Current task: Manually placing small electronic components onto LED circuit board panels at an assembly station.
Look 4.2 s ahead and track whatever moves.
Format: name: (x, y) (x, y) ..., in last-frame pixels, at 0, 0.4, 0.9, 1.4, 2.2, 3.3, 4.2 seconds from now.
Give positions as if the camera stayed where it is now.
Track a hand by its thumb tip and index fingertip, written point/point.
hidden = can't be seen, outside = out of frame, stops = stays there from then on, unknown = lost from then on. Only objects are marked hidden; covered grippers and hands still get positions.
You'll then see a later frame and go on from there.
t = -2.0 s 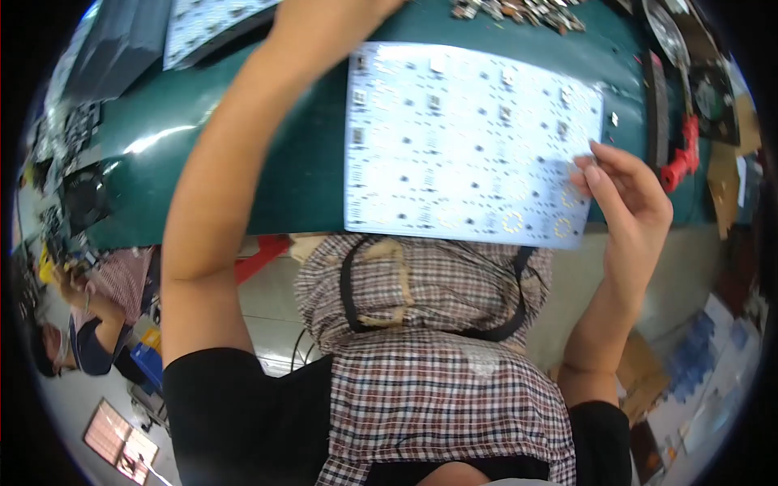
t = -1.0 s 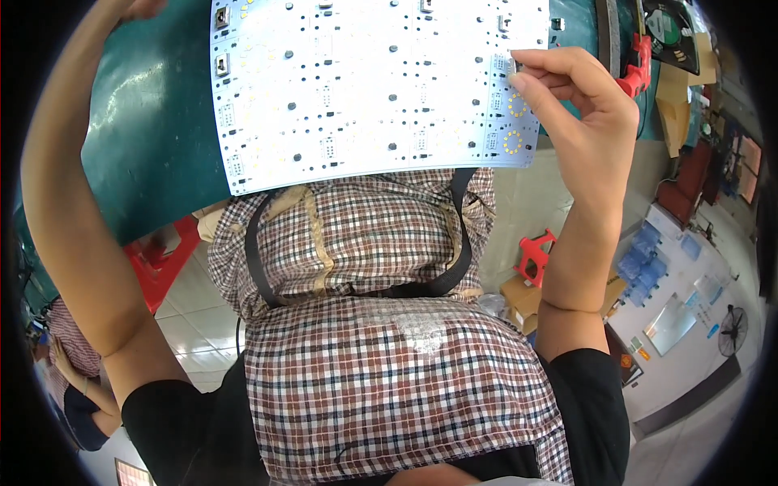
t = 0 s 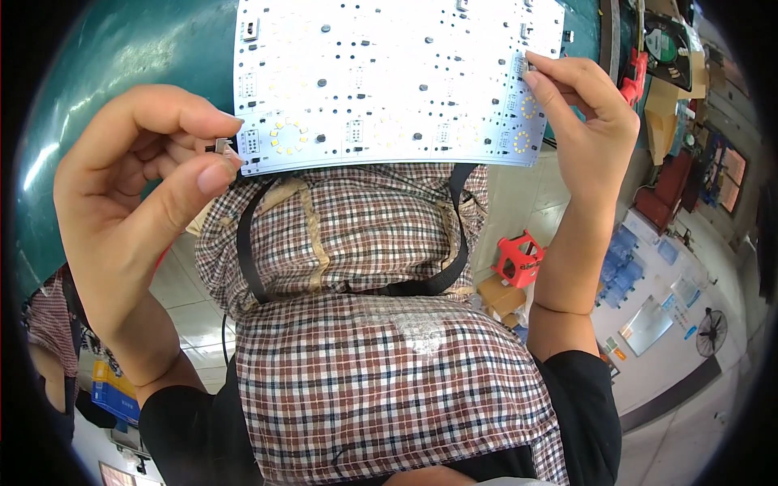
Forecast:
small metal slide switch: (222, 146) (243, 161) (259, 146) (182, 69) (317, 19) outside outside
small metal slide switch: hidden hidden hidden hidden outside (515, 52) (549, 49)
left hand: (220, 167)/(214, 124) (243, 191)/(233, 148) (252, 167)/(248, 125) (175, 84)/(177, 52) (300, 35)/(311, 5) (256, 2)/outside outside
right hand: (531, 79)/(531, 54) (533, 79)/(529, 58) (534, 76)/(533, 60) outside (581, 6)/outside (513, 63)/(520, 34) (544, 59)/(556, 35)

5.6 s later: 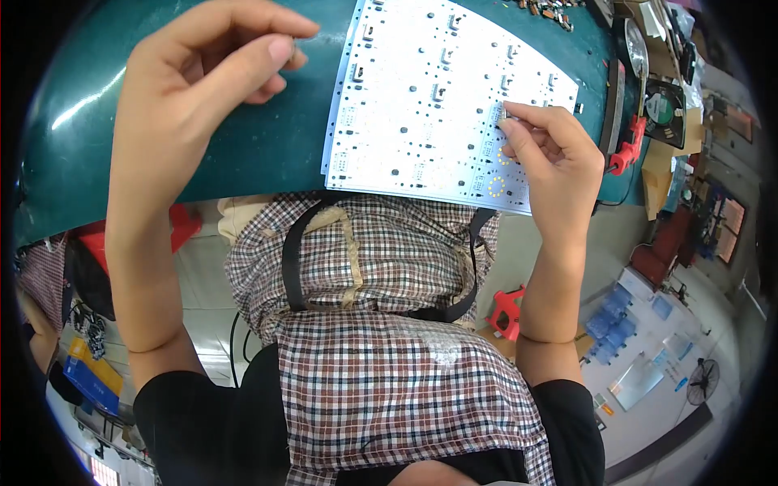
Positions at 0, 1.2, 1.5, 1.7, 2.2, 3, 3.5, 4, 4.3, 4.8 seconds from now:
small metal slide switch: (504, 113) (497, 114) (494, 114) (499, 113) (499, 114) (479, 102) stops
small metal slide switch: (293, 44) (314, 135) (346, 159) (352, 145) (343, 134) (333, 120) (314, 121) (303, 110) (307, 103) (304, 103)
small metal slide switch: hidden hidden hidden hidden hidden hidden hidden (592, 100) (540, 159) (509, 168)
left hand: (275, 48)/(295, 33) (293, 140)/(311, 117) (329, 164)/(347, 139) (330, 148)/(348, 126) (319, 143)/(338, 108) (321, 137)/(319, 102) (298, 139)/(302, 110) (287, 121)/(296, 102) (287, 116)/(296, 99) (276, 111)/(287, 93)
right hand: (504, 129)/(506, 108) (510, 125)/(508, 109) (505, 124)/(506, 114) (512, 123)/(511, 112) (508, 119)/(509, 109) (553, 31)/(554, 22) (534, 12)/(538, 12) (579, 98)/(590, 82) (536, 169)/(542, 143) (505, 176)/(510, 158)

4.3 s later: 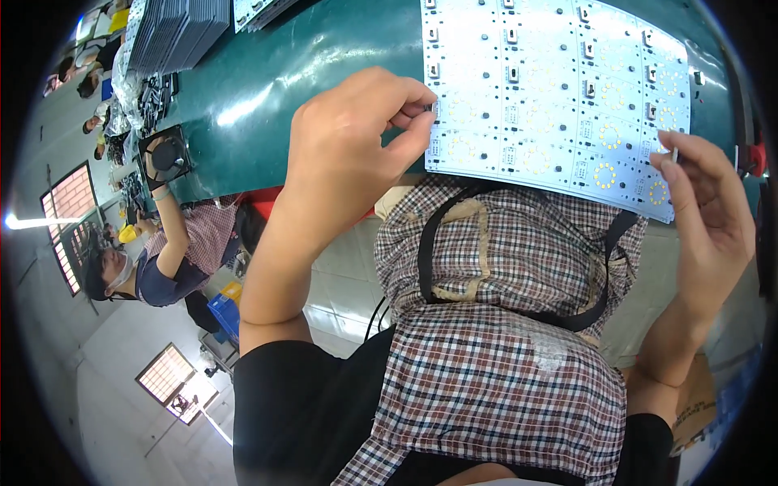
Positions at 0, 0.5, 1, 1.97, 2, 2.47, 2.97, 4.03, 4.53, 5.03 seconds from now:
small metal slide switch: (673, 154) (644, 167) (646, 167) (643, 163) (643, 164) (650, 161) (664, 172) (659, 162) (659, 154) (656, 156)
left hand: (420, 119)/(423, 105) (411, 115)/(416, 100) (409, 116)/(412, 100) (402, 111)/(412, 97) (402, 111)/(413, 97) (417, 107)/(419, 94) (419, 85)/(416, 67) unknown
right hand: (670, 167)/(673, 135) (642, 177)/(644, 155) (645, 178)/(646, 153) (644, 173)/(642, 145) (644, 174)/(643, 145) (647, 169)/(648, 142) (652, 179)/(655, 152) (658, 168)/(663, 146) (661, 163)/(663, 141) (666, 162)/(665, 145)

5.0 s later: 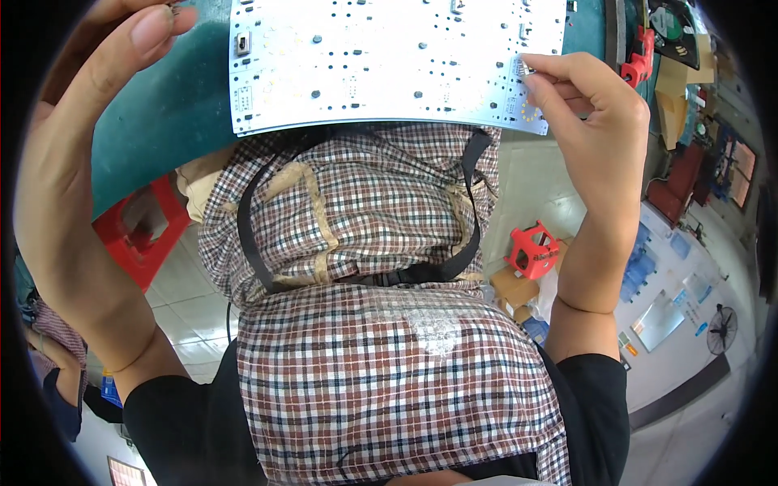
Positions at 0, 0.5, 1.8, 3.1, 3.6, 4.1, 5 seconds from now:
small metal slide switch: (525, 68) (528, 69) (534, 71) (484, 50) stops
small metal slide switch: (176, 10) (177, 16) (256, 49) (301, 28) (280, 47) (259, 48) (255, 55)
small metal slide switch: hidden hidden hidden hidden (558, 0) (560, 26) (523, 55)
left hand: (147, 126)/(176, 26) (203, 154)/(213, 49) (218, 68)/(230, 30) (268, 41)/(263, 36) (239, 45)/(251, 33) (235, 54)/(241, 30) (227, 58)/(255, 40)
right hand: (530, 78)/(528, 60) (538, 80)/(537, 62) (535, 81)/(545, 76) unknown

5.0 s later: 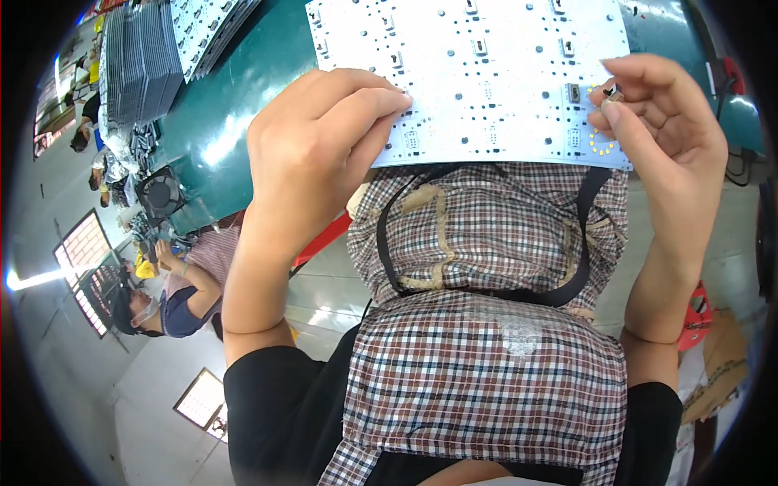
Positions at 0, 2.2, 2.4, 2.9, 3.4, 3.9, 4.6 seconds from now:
small metal slide switch: (405, 106) (485, 82) stops
small metal slide switch: (611, 92) (537, 86) (514, 86) (532, 90) (527, 84) (536, 76) (536, 76)
left hand: (383, 110)/(399, 101) outside (263, 80)/(264, 76) (309, 103)/(313, 84) (326, 112)/(337, 84) (352, 105)/(346, 85) (334, 97)/(324, 87)
right hand: (612, 108)/(605, 71) (573, 94)/(561, 72) (565, 93)/(555, 73) (579, 98)/(572, 83) (582, 94)/(569, 79) (588, 59)/(595, 53) outside

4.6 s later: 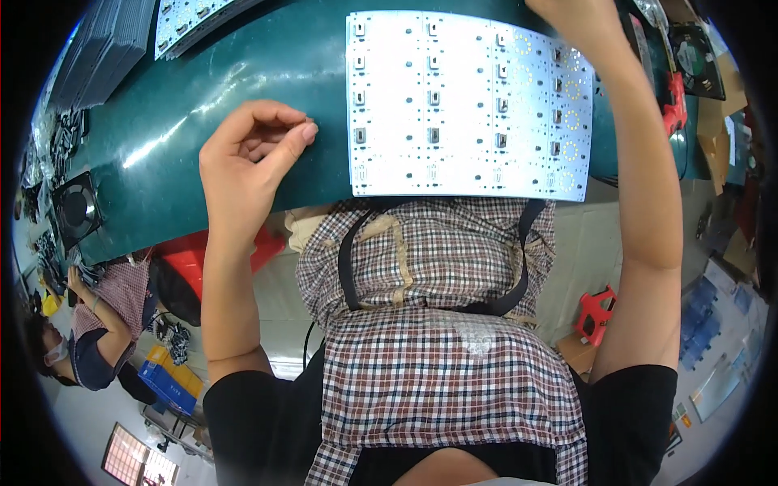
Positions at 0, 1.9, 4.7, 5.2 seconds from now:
small metal slide switch: (309, 122) (300, 129) (346, 164) (347, 165)
left hand: (308, 128)/(299, 116) (291, 141)/(286, 117) (335, 173)/(342, 153) (337, 176)/(341, 165)
right hand: outside (564, 183)/(558, 163) unknown

